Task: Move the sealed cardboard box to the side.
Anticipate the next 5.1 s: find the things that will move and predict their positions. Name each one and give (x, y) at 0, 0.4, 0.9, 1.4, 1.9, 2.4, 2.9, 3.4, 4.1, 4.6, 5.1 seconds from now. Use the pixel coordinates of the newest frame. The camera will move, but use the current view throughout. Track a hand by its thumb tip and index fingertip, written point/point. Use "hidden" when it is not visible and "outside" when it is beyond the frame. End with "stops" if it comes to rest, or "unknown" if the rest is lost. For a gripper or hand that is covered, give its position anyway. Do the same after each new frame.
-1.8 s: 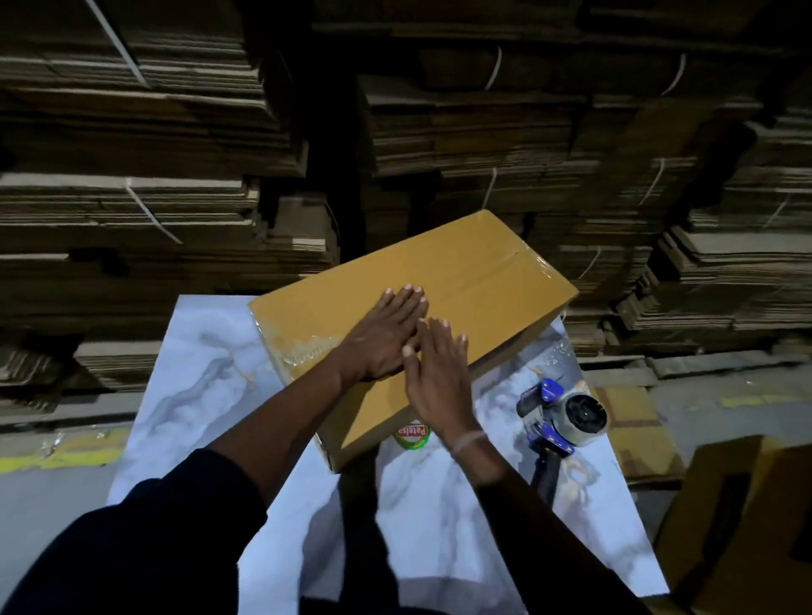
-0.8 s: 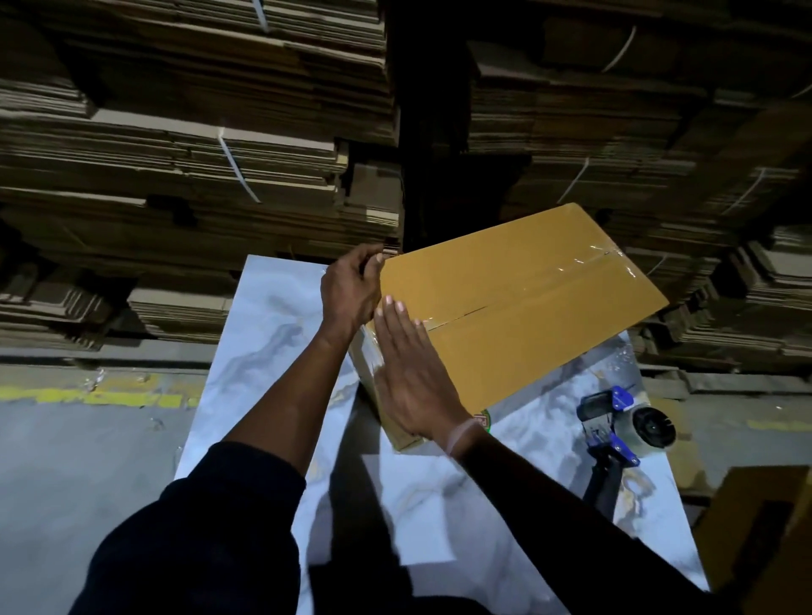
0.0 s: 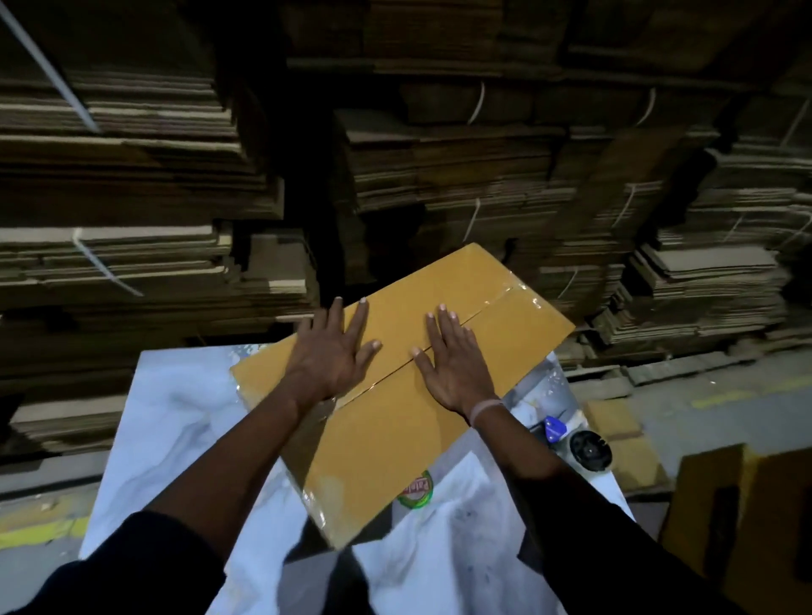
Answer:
brown cardboard box with taped edges: (406, 368) (381, 389) (370, 394) (374, 371) (377, 383) (335, 408) (246, 424) (239, 425) (235, 433) (219, 437) (145, 459)
left hand: (377, 337)/(360, 295) (388, 301)/(378, 281) (389, 296)/(382, 278) (387, 299)/(379, 277) (344, 333)/(337, 311) (206, 432)/(192, 405) outside outside (38, 536)/outside (72, 609)/(76, 515) outside/(344, 588)
right hand: (418, 348)/(434, 314) (502, 287)/(523, 271) (462, 249)/(465, 232) (530, 302)/(554, 293) (473, 361)/(508, 348) (368, 427)/(408, 388) (226, 434)/(261, 382) (215, 468)/(251, 411) (175, 512)/(201, 444) (192, 560)/(228, 481) outside/(521, 600)

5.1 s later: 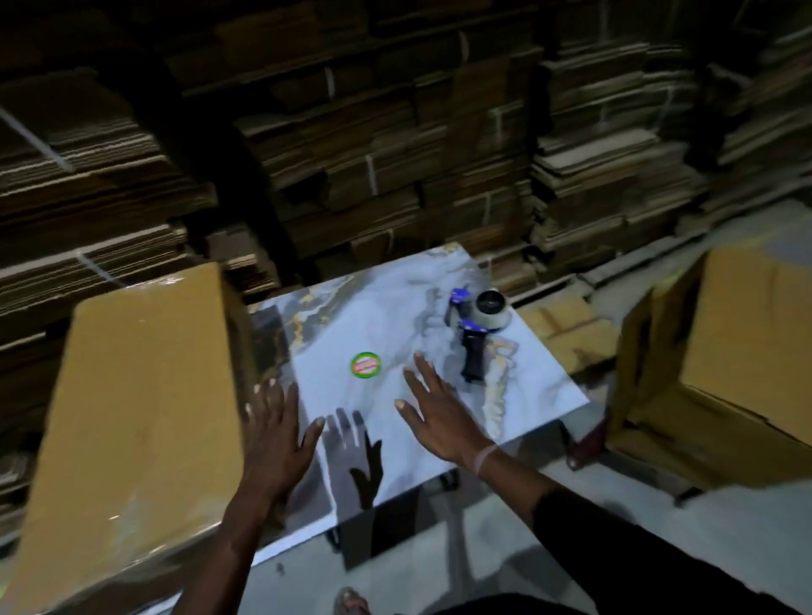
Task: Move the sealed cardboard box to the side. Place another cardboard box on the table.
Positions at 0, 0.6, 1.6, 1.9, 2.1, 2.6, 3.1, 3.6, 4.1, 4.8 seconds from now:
brown cardboard box with center seam: (749, 349) (749, 349) (682, 378) (660, 387) (652, 385) (638, 330) (558, 272) (417, 311) (339, 346) (343, 369)
left hand: (319, 413)/(292, 385) (640, 419)/(616, 373) (740, 335)/(698, 308) (753, 325)/(691, 306) (754, 329)/(695, 309) (771, 299)/(721, 268) (697, 279)/(640, 238) (494, 353)/(428, 314) (385, 350)/(324, 320) (364, 345)/(319, 321)
right hand: (398, 401)/(407, 365) (701, 418)/(711, 389) (806, 361)/outside outside (811, 356)/outside outside (773, 262)/(760, 225) (555, 318)/(546, 269) (425, 325)/(422, 290) (462, 319)/(466, 327)

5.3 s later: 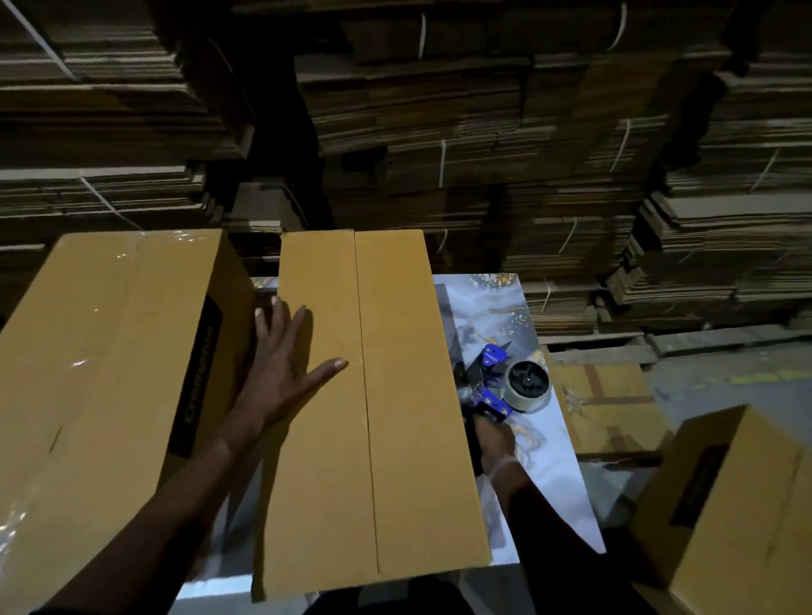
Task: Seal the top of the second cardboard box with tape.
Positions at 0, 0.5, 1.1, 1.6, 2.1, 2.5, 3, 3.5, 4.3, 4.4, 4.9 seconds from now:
brown cardboard box with center seam: (365, 393) (363, 391) (392, 376) (396, 361) (386, 355) (388, 354) (391, 355) (393, 358) (396, 360) (395, 357) (407, 361)
blue and black tape dispenser: (502, 387) (512, 359) (479, 247) (421, 206) (407, 197) (400, 207) (395, 213) (393, 227) (411, 264) stops
left hand: (342, 366)/(304, 304) (328, 346)/(301, 299) (356, 353)/(339, 322) (343, 251)/(328, 226) (352, 251)/(320, 187) (351, 248)/(315, 187) (349, 247)/(317, 188) (339, 241)/(345, 225) (336, 232)/(347, 233) (336, 227)/(346, 233) (345, 238)/(343, 240)
right hand: (471, 421)/(471, 435) (473, 392)/(484, 406) (429, 277)/(431, 283) (383, 236)/(381, 242) (371, 224)/(377, 232) (373, 243)/(390, 236) (370, 251)/(384, 241) (361, 257)/(375, 261) (382, 300)/(391, 297) (381, 300)/(389, 294) (385, 297)/(393, 289)

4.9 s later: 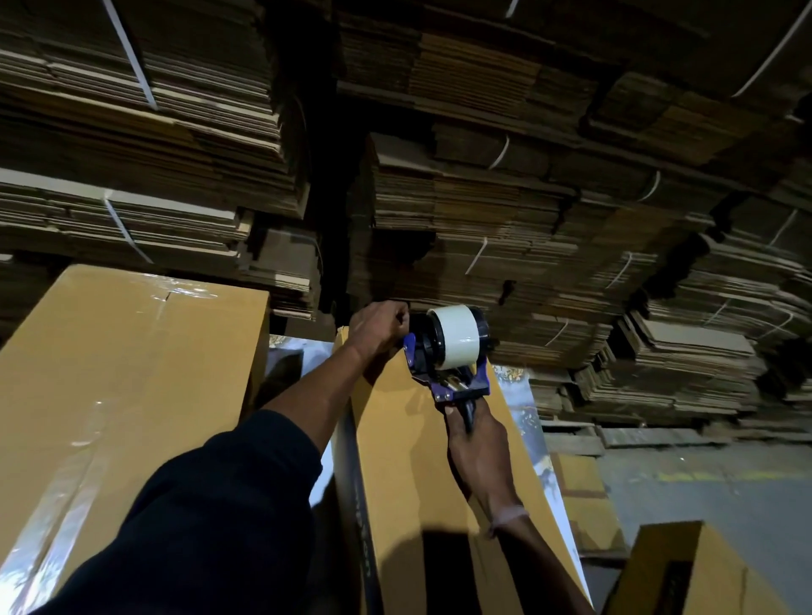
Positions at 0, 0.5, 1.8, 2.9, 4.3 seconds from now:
brown cardboard box with center seam: (457, 476) (457, 476) (459, 503) (445, 466) (441, 458)
blue and black tape dispenser: (449, 355) (458, 387) (473, 441) (450, 381) (467, 418)
left hand: (401, 326)/(399, 328) (416, 321)/(412, 323) (421, 391)/(435, 363) (405, 354)/(427, 335) (420, 395)/(439, 378)
right hand: (454, 408)/(459, 399) (461, 446)/(465, 436) (479, 509)/(483, 497) (452, 440)/(459, 439) (472, 485)/(481, 477)

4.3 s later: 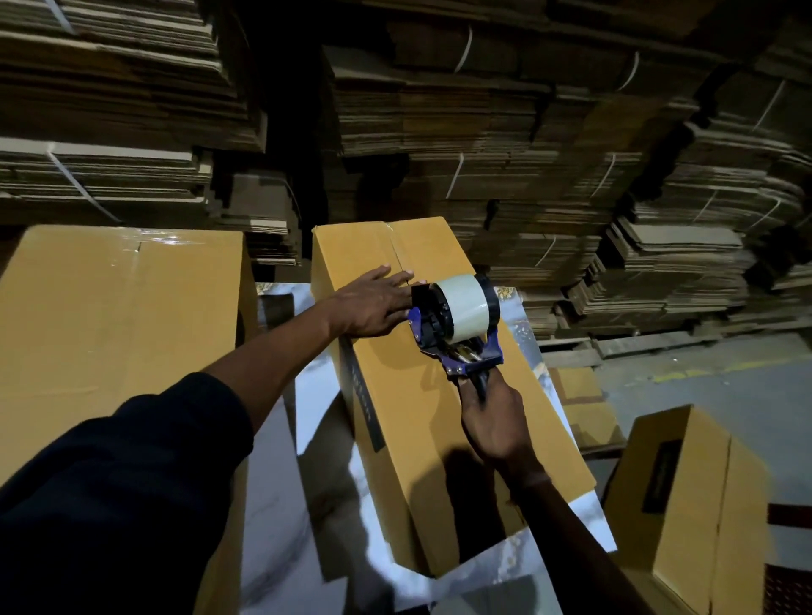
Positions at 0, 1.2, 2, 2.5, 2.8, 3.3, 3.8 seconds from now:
brown cardboard box with center seam: (438, 368) (439, 370) (444, 377) (454, 385) (452, 384) (466, 398) (468, 408)
blue and black tape dispenser: (457, 326) (485, 381) (516, 444) (523, 467) (553, 521) (556, 529) (579, 573)
left hand: (409, 312)/(427, 295) (432, 346)/(437, 318) (454, 391)/(458, 360) (463, 430)/(476, 400) (466, 430)/(478, 397) (485, 479)/(501, 447) (493, 487)/(505, 446)
right hand: (468, 383)/(476, 377) (500, 449)/(507, 442) (532, 517)/(536, 504) (538, 548)/(538, 535) (570, 613)/(567, 588) (564, 610)/outside outside

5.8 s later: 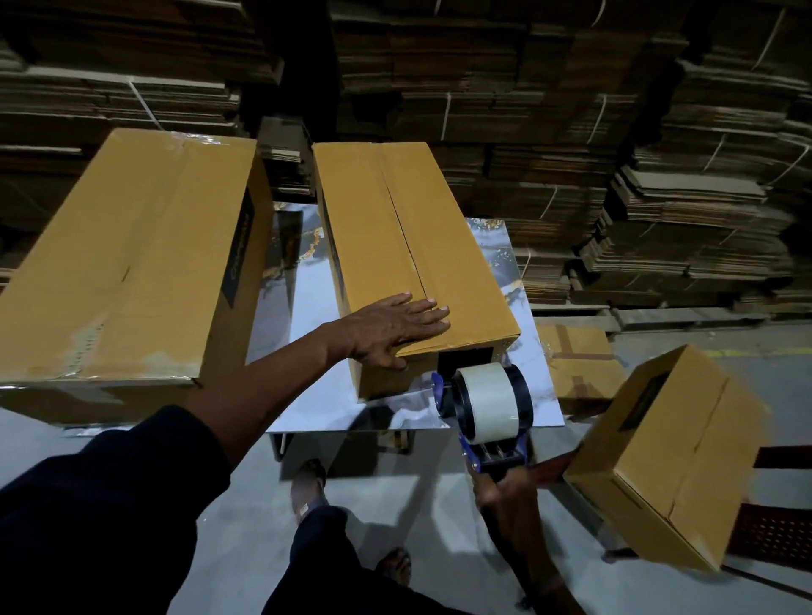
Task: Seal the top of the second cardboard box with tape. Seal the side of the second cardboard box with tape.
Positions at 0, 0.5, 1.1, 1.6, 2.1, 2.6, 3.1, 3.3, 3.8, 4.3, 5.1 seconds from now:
blue and black tape dispenser: (471, 405) (463, 407) (456, 398) (445, 385) (471, 404) (517, 399) (549, 362) (550, 343) (537, 225) (479, 146) (457, 146)
left hand: (407, 364)/(446, 318) (404, 375)/(449, 325) (398, 375)/(449, 322) (395, 362)/(448, 315) (426, 354)/(448, 306) (447, 344)/(460, 297) (451, 347)/(456, 295) (454, 350)/(457, 296) (418, 287)/(411, 250) (389, 207)/(380, 183) (384, 186)/(326, 155)

